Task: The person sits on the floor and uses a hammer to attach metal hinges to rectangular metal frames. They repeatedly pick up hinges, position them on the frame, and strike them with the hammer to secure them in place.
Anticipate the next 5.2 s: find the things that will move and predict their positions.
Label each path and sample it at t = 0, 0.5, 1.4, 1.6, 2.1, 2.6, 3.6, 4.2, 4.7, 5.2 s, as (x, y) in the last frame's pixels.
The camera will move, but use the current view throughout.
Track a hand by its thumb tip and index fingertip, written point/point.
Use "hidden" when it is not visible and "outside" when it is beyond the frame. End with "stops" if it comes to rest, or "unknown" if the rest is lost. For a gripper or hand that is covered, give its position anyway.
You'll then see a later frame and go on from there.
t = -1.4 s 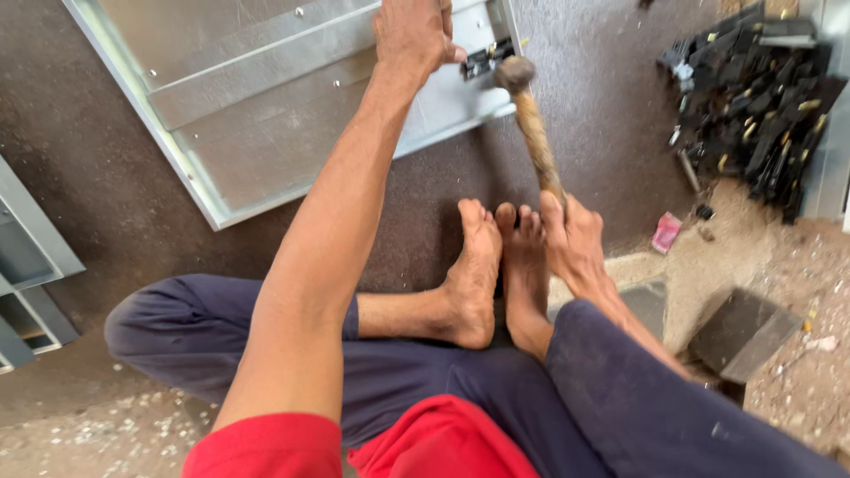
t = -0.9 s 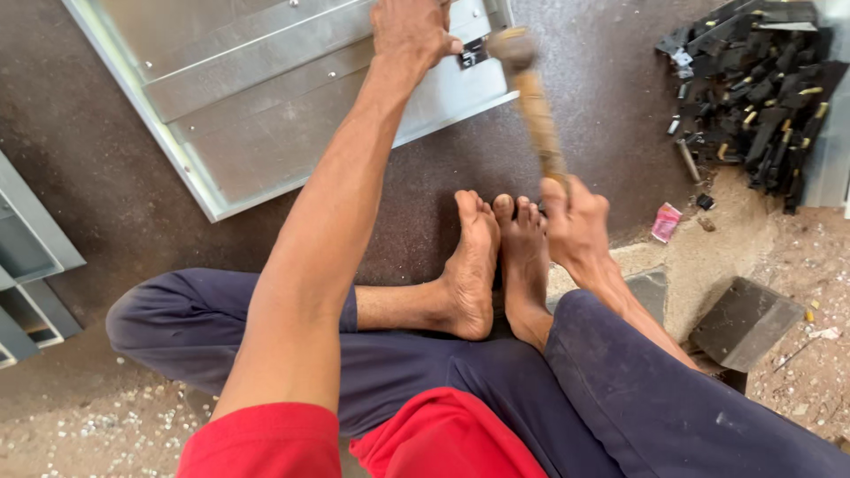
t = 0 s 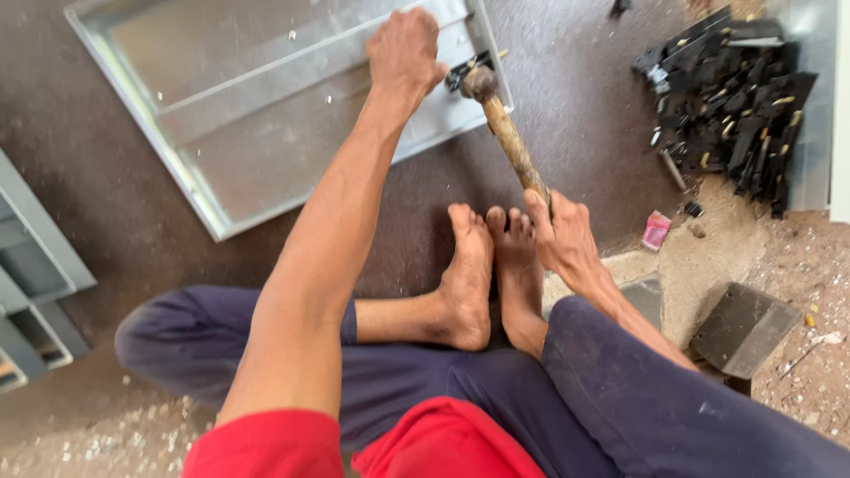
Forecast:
wooden-handled hammer: (511, 143) (532, 148) (557, 167) (593, 198) (548, 169) (561, 168) stops
rectangular metal frame panel: (279, 85) (279, 85) (279, 85) (279, 85) (279, 85) outside (286, 98) stops
black hinge with brass pin: hidden hidden hidden hidden hidden hidden hidden (536, 144) (409, 36) (358, 51)
left hand: (440, 68)/(428, 56) (443, 71)/(431, 47) (453, 73)/(438, 47) (475, 66)/(431, 55) (389, 167)/(357, 166) outside (389, 215)/(363, 207) (557, 119)/(558, 133) (440, 53)/(417, 39) (358, 59)/(358, 19)
right hand: (539, 195)/(542, 215) (547, 189)/(548, 212) (575, 230)/(573, 232) (599, 234)/(611, 232) (535, 224)/(536, 212) (510, 78)/(527, 50) (651, 89)/(672, 40) (565, 162)/(568, 146) (661, 91)/(659, 86) (522, 181)/(509, 176)

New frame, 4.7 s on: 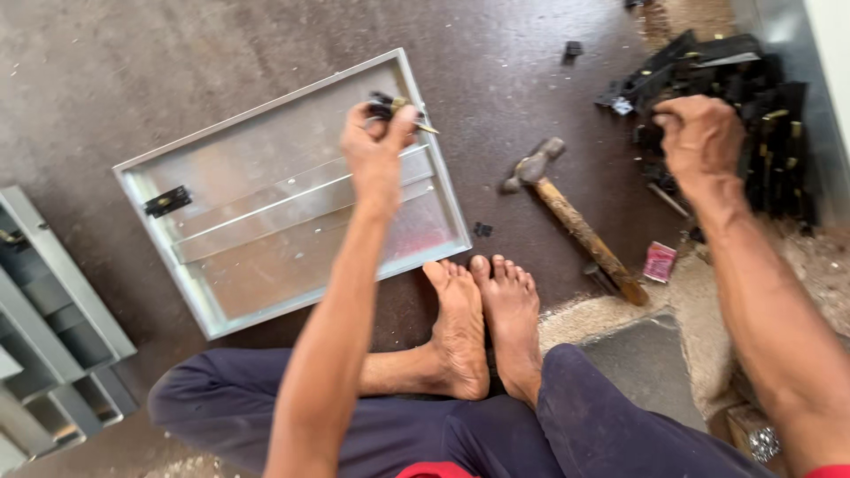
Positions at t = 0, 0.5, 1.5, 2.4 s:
wooden-handled hammer: (579, 224) (579, 224) (579, 224) (585, 198)
black hinge with brass pin: (393, 110) (355, 126) (402, 102) (431, 80)
left hand: (422, 120)/(402, 111) (356, 132)/(351, 100) (393, 114)/(384, 96) (434, 97)/(413, 83)
right hand: (660, 115)/(658, 110) (514, 226)/(501, 222) (418, 116)/(437, 116) (594, 229)/(611, 226)

